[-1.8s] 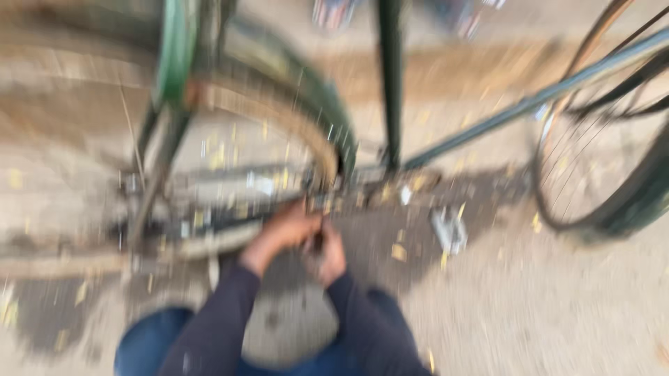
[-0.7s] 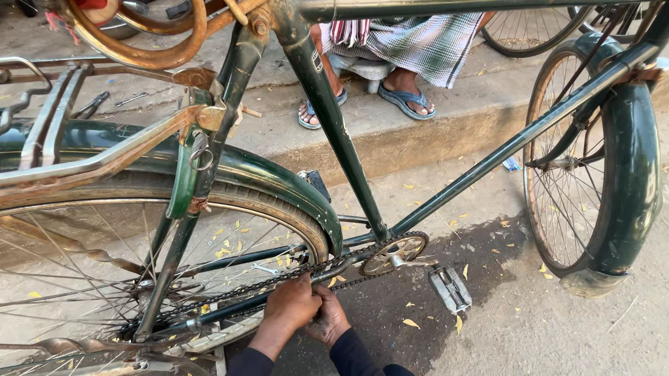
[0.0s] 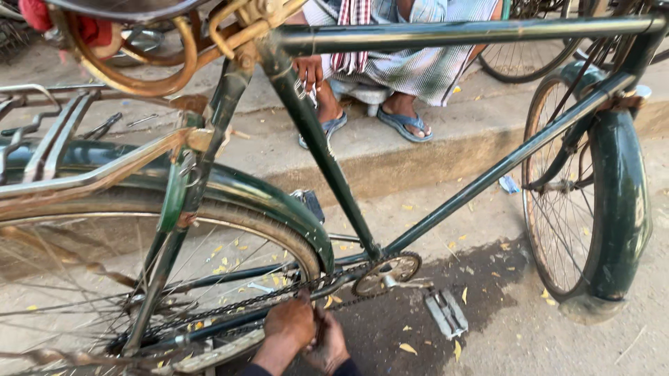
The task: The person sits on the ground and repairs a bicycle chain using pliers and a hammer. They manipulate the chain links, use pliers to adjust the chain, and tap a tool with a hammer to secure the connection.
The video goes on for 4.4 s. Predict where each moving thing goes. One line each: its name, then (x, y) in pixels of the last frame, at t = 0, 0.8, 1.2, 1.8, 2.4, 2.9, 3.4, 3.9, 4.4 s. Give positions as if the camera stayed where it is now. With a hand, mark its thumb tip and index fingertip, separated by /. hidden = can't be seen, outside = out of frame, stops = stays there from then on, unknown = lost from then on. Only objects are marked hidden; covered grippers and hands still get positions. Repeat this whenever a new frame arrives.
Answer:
left hand: (309, 323)/(300, 296) (326, 308)/(319, 288) (309, 339)/(301, 321) (289, 312)/(278, 289) (283, 316)/(267, 293) (299, 288)/(285, 276) (294, 290)/(289, 285) (300, 283)/(297, 283) (298, 287)/(297, 287)
right hand: (314, 301)/(298, 305) (324, 297)/(310, 303) (371, 341)/(371, 342) (358, 313)/(360, 311) (322, 298)/(323, 294) (308, 284)/(308, 281) (376, 309)/(369, 308) (301, 87)/(289, 95) (302, 102)/(294, 106)

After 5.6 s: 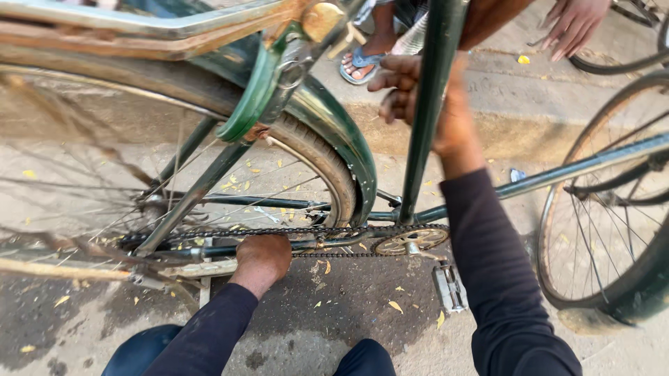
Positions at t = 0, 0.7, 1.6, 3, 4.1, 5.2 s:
left hand: (279, 252)/(276, 251) (276, 251)/(272, 253) (272, 252)/(265, 255) (262, 254)/(259, 254) (277, 253)/(274, 253) (261, 260)/(259, 257)
right hand: (455, 58)/(384, 65) (407, 122)/(381, 80) (407, 119)/(385, 74) (398, 121)/(374, 66) (423, 107)/(419, 98) (408, 127)/(385, 66)

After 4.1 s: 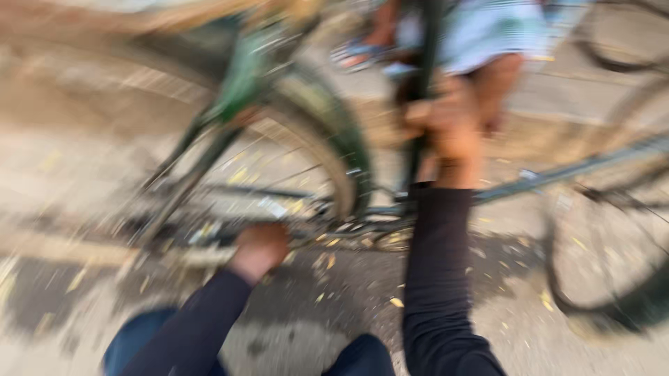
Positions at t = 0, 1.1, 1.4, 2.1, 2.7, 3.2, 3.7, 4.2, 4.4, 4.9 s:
left hand: (281, 240)/(279, 241) (265, 246)/(264, 243) (261, 249)/(260, 248) (258, 253)/(258, 250) (262, 249)/(258, 246) (266, 242)/(264, 240) (265, 245)/(262, 245) (268, 248)/(264, 247) (277, 244)/(272, 247) (277, 246)/(274, 247)
right hand: (415, 102)/(413, 93) (394, 120)/(378, 63) (392, 119)/(373, 65) (419, 100)/(373, 69) (439, 91)/(364, 78) (318, 12)/(305, 17) (322, 27)/(297, 48) (323, 44)/(296, 59) (332, 29)/(312, 44) (346, 33)/(330, 58)

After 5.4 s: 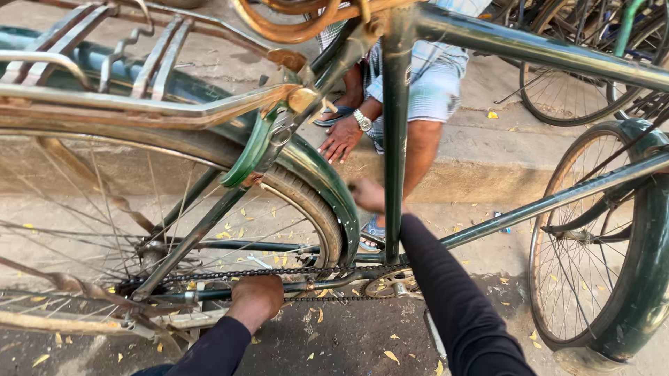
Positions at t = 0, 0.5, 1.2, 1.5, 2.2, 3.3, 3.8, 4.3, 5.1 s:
left hand: (270, 298)/(266, 298) (269, 298)/(266, 295) (267, 300)/(263, 299) (269, 296)/(266, 294) (281, 294)/(278, 293) (293, 278)/(287, 274) (285, 276)/(271, 268) (296, 272)/(289, 271) (286, 284)/(282, 287)
right hand: (349, 194)/(346, 190) (363, 225)/(371, 217) (358, 210)/(366, 204) (364, 163)/(373, 158) (376, 225)/(386, 222) unknown

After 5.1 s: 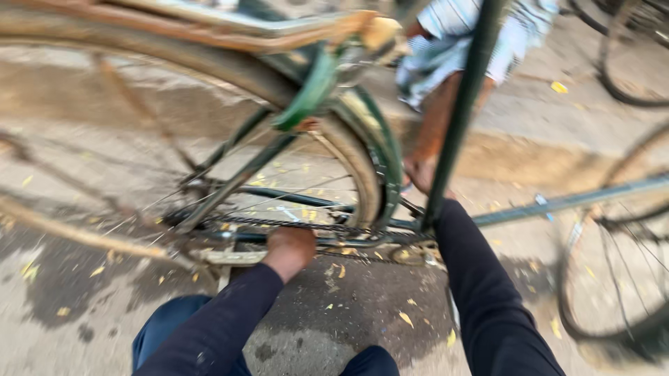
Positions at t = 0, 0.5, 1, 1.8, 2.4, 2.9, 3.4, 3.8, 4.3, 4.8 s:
metal pliers with black handles: hidden hidden hidden (579, 317) (369, 324) (341, 311) (405, 313) (420, 314) (403, 331) (337, 297)
left hand: (304, 247)/(300, 249) (311, 248)/(306, 246) (315, 242)/(310, 241) (301, 247)/(296, 249) (323, 272)/(346, 246) (334, 263)/(354, 243) (326, 255)/(330, 245) (270, 245)/(265, 243) (279, 249)/(270, 250) (290, 255)/(289, 249)
right hand: (403, 155)/(409, 161) (458, 90)/(441, 96) (454, 82)/(477, 49) (566, 282)/(560, 265) (336, 325)/(338, 311) (331, 331)/(332, 318) (373, 325)/(378, 311) (387, 320)/(375, 311) (377, 311)/(368, 308) (329, 323)/(337, 311)

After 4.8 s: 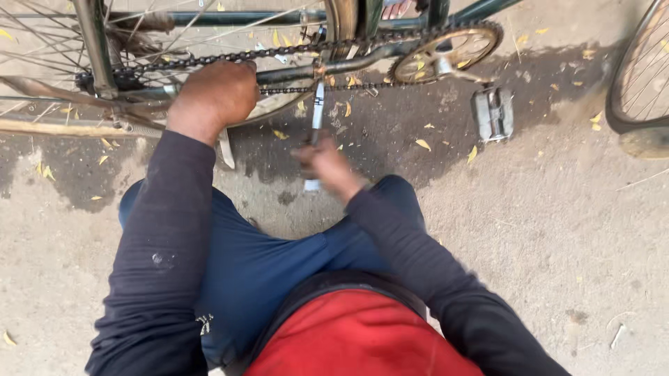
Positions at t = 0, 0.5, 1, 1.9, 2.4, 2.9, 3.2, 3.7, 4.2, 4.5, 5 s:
metal pliers with black handles: (316, 127) (332, 136) (387, 139) (323, 161) stops
left hand: (246, 90)/(246, 84) (252, 87)/(251, 73) (262, 56)/(254, 61) (326, 46)/(324, 73) (338, 56)/(329, 57) (351, 73)/(318, 64) (351, 80)/(324, 57) (351, 109)/(319, 56) (348, 110)/(321, 52) (346, 107)/(318, 58) (329, 95)/(316, 58)
right hand: (315, 156)/(324, 143) (327, 157)/(326, 146) (345, 143)/(343, 143) (324, 76)/(317, 71) (334, 75)/(327, 76) (335, 70)/(324, 65) (340, 73)/(324, 67) (332, 79)/(326, 74) (321, 77)/(314, 69) (317, 103)/(310, 97) (332, 170)/(335, 161)

